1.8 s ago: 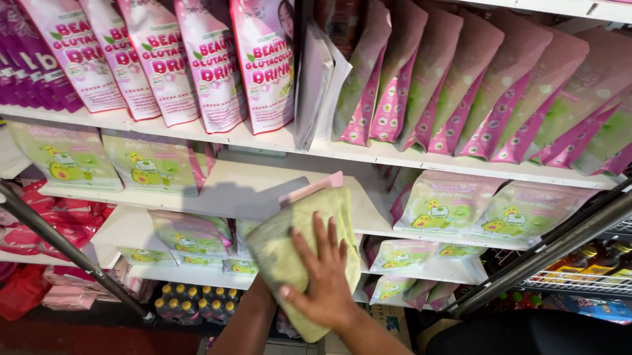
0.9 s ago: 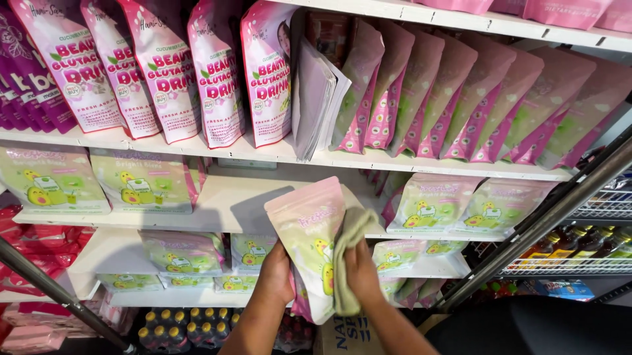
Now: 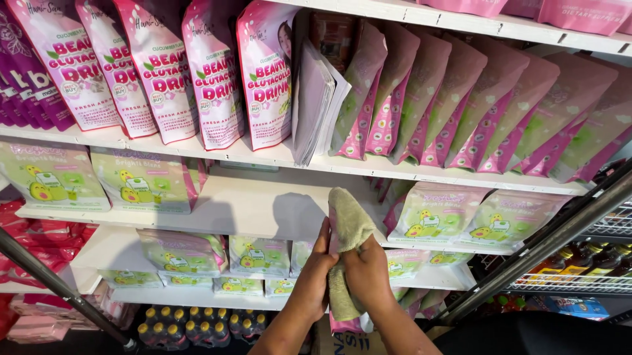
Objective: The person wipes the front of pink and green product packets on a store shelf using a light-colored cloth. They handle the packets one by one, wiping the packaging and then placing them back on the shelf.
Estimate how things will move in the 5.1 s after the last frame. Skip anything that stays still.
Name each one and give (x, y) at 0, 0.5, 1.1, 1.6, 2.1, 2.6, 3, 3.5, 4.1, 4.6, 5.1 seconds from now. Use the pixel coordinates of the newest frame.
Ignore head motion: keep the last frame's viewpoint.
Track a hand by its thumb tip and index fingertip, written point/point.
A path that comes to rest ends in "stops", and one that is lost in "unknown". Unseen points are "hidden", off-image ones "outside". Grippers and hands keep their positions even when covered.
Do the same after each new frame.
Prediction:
light green cloth: (348, 242) (348, 250) (365, 260) (380, 278) (382, 267) (388, 250) (376, 275) (382, 284) (380, 280) (341, 265) (368, 257)
pink and green avocado packet: (338, 261) (352, 294) (331, 245) (332, 258) (324, 253) (314, 241) (310, 247) (314, 250) (315, 239) (311, 234) (324, 240)
left hand: (331, 250)/(333, 221) (329, 258)/(335, 240) (296, 230)/(316, 218) (299, 233)/(324, 231) (272, 245)/(282, 246) (291, 262)/(295, 247) (294, 268)/(280, 244) (296, 270)/(277, 237) (303, 258)/(272, 224) (316, 257)/(327, 262) (329, 265)/(314, 249)
right hand: (345, 248)/(344, 225) (348, 252)/(356, 219) (356, 268)/(365, 241) (373, 248)/(375, 239) (378, 254)/(380, 244) (409, 237)/(400, 225) (389, 254)/(382, 241) (387, 255)/(377, 250) (381, 255)/(378, 243) (324, 309)/(335, 269) (379, 233)/(393, 223)

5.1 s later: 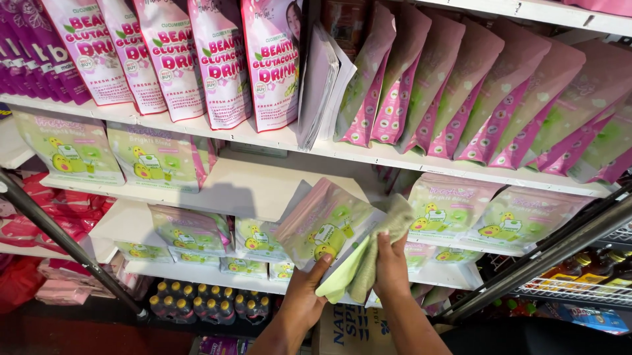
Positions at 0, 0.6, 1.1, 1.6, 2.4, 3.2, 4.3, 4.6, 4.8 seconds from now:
light green cloth: (370, 251) (314, 273) (342, 258) (346, 256) (388, 227) (352, 243) (301, 193) (300, 189) (297, 185)
pink and green avocado packet: (326, 232) (311, 211) (317, 262) (332, 234) (324, 233) (311, 219) (253, 159) (249, 155) (246, 149)
left hand: (329, 258)/(316, 240) (320, 282)/(299, 264) (309, 276)/(321, 264) (354, 263)/(340, 233) (312, 256)/(300, 234) (298, 247)/(284, 217) (247, 179)/(237, 164) (256, 183)/(249, 166) (257, 180)/(256, 162)
right hand: (383, 228)/(399, 219) (326, 317)/(299, 275) (337, 253)/(354, 235) (334, 261)/(357, 225) (365, 247)/(389, 212) (347, 248)/(368, 212) (284, 205)/(305, 173) (281, 195)/(300, 166) (279, 189)/(296, 161)

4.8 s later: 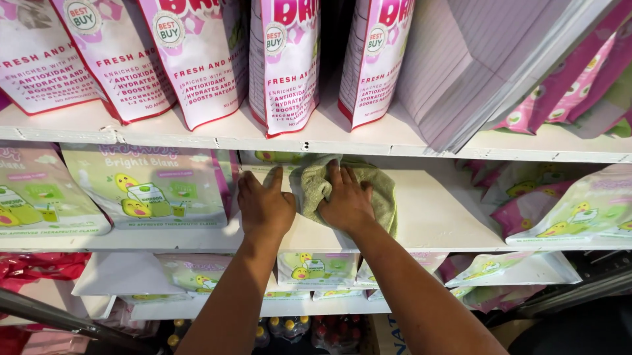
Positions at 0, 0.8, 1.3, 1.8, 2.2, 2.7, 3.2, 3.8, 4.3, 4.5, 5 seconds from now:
light green cloth: (346, 194) (361, 207) (396, 233) (485, 281) (599, 263) outside (582, 343) (496, 349) (539, 275) (502, 301) (553, 281)
pink and green avocado packet: (278, 158) (293, 171) (289, 169) stops
pink and green avocado packet: (588, 207) (588, 207) (588, 207) (588, 207) (582, 203) (585, 247) (513, 228) (457, 247) (477, 295) (458, 289) (478, 297)
left hand: (286, 194)/(278, 168) (282, 199)/(283, 171) (318, 212)/(300, 188) (416, 245)/(403, 236) (556, 232)/(499, 185) (595, 277)/(561, 248) (507, 298)/(500, 269) (438, 297)/(456, 280) (428, 299)/(447, 270) (459, 302)/(457, 274) (515, 347)/(496, 295)
right hand: (320, 204)/(337, 159) (326, 217)/(347, 183) (392, 267)/(385, 224) (504, 295)/(481, 263) outside/(629, 244) outside outside/(524, 313) outside/(472, 341) (553, 280)/(524, 264) (494, 328)/(491, 303) (555, 275)/(532, 251)

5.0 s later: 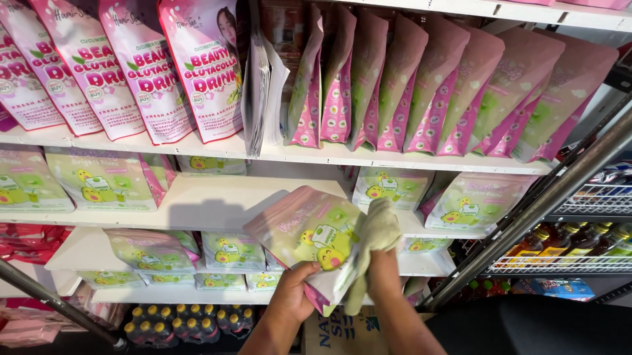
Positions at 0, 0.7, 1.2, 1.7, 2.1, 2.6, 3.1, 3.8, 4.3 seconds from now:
light green cloth: (375, 242) (327, 277) (342, 268) (342, 244) (316, 283) (366, 245) (362, 244) (366, 284) (347, 263)
pink and green avocado packet: (311, 242) (293, 244) (311, 255) (308, 256) (304, 245) (342, 250) (338, 262) (315, 233) (312, 213)
left hand: (316, 264)/(325, 242) (288, 246)/(315, 245) (315, 249)/(335, 252) (294, 241)/(316, 237) (289, 234)/(304, 229) (354, 275)/(354, 241) (332, 258)/(338, 244) (269, 225)/(298, 222) (293, 239)/(300, 230)
right hand: (371, 236)/(370, 224) (326, 285)/(329, 253) (314, 251)/(322, 230) (330, 242)/(338, 219) (312, 331)/(329, 287) (357, 238)/(374, 215) (359, 236)/(364, 219) (368, 256)/(356, 252) (348, 258)/(357, 237)

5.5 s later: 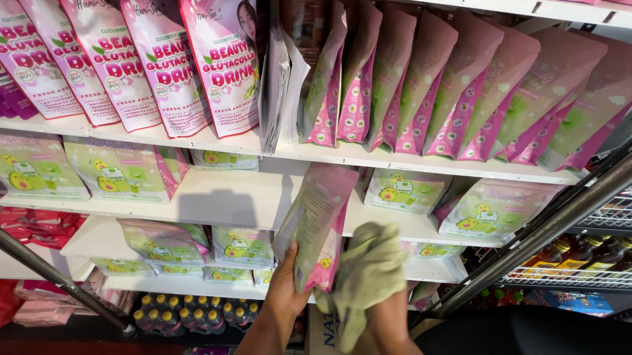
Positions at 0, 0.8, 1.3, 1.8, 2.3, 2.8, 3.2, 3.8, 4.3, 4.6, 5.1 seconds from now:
light green cloth: (365, 274) (349, 231) (374, 245) (320, 210) (268, 197) (275, 195) (275, 194) (319, 206) (372, 233) (403, 230) (407, 226)
pink and green avocado packet: (316, 227) (295, 247) (329, 219) (280, 195) (218, 172) (210, 168) (217, 164) stops
pink and green avocado packet: (405, 190) (405, 190) (405, 190) (405, 190) (405, 190) (405, 190) (405, 190) (405, 190) (405, 190) (400, 191) (370, 197)
left hand: (292, 245)/(307, 238) (306, 267)/(322, 268) (263, 219)/(291, 226) (264, 208)/(249, 179) (216, 194)/(202, 180) (225, 204)/(224, 179) (226, 203)/(224, 178) (257, 208)/(255, 190) (358, 190)/(351, 174) (376, 190)/(364, 174) (350, 196)/(346, 192)
right hand: (368, 262)/(372, 242) (329, 248)/(348, 217) (367, 239)/(376, 221) (313, 212)/(325, 195) (251, 210)/(273, 182) (252, 196)/(274, 175) (249, 200)/(271, 176) (300, 224)/(309, 192) (381, 257)/(364, 231) (414, 255)/(402, 229) (414, 246)/(410, 222)

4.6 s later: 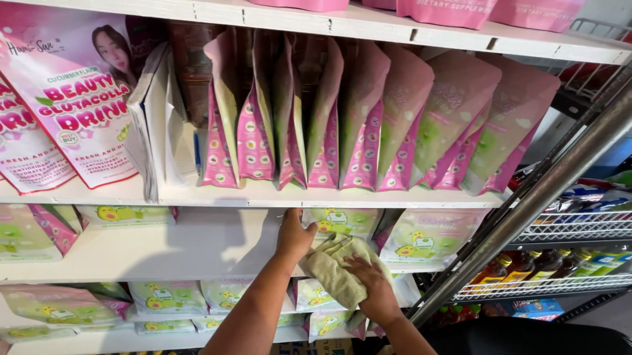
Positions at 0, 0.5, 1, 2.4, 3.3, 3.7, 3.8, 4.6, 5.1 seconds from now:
light green cloth: (344, 268) (349, 262) (282, 262) (307, 301) (273, 290) (295, 235) (288, 236) (214, 297) (224, 303)
pink and green avocado packet: (341, 224) (303, 237) (235, 244) (236, 278) (249, 251) (262, 274) (257, 275) (236, 234) (208, 239)
left hand: (316, 224)/(302, 206) (281, 237)/(278, 232) (217, 252)/(244, 238) (188, 263)/(225, 256) (248, 280)/(247, 254) (259, 300)/(264, 272) (255, 291)/(262, 270) (217, 300)/(238, 292) (179, 276)/(220, 269)
right hand: (358, 296)/(342, 268) (358, 285)/(352, 258) (265, 288)/(286, 248) (293, 286)/(291, 275) (262, 289)/(279, 258) (286, 238)/(306, 219) (280, 246)/(301, 222) (188, 341)/(205, 271) (195, 342)/(232, 274)

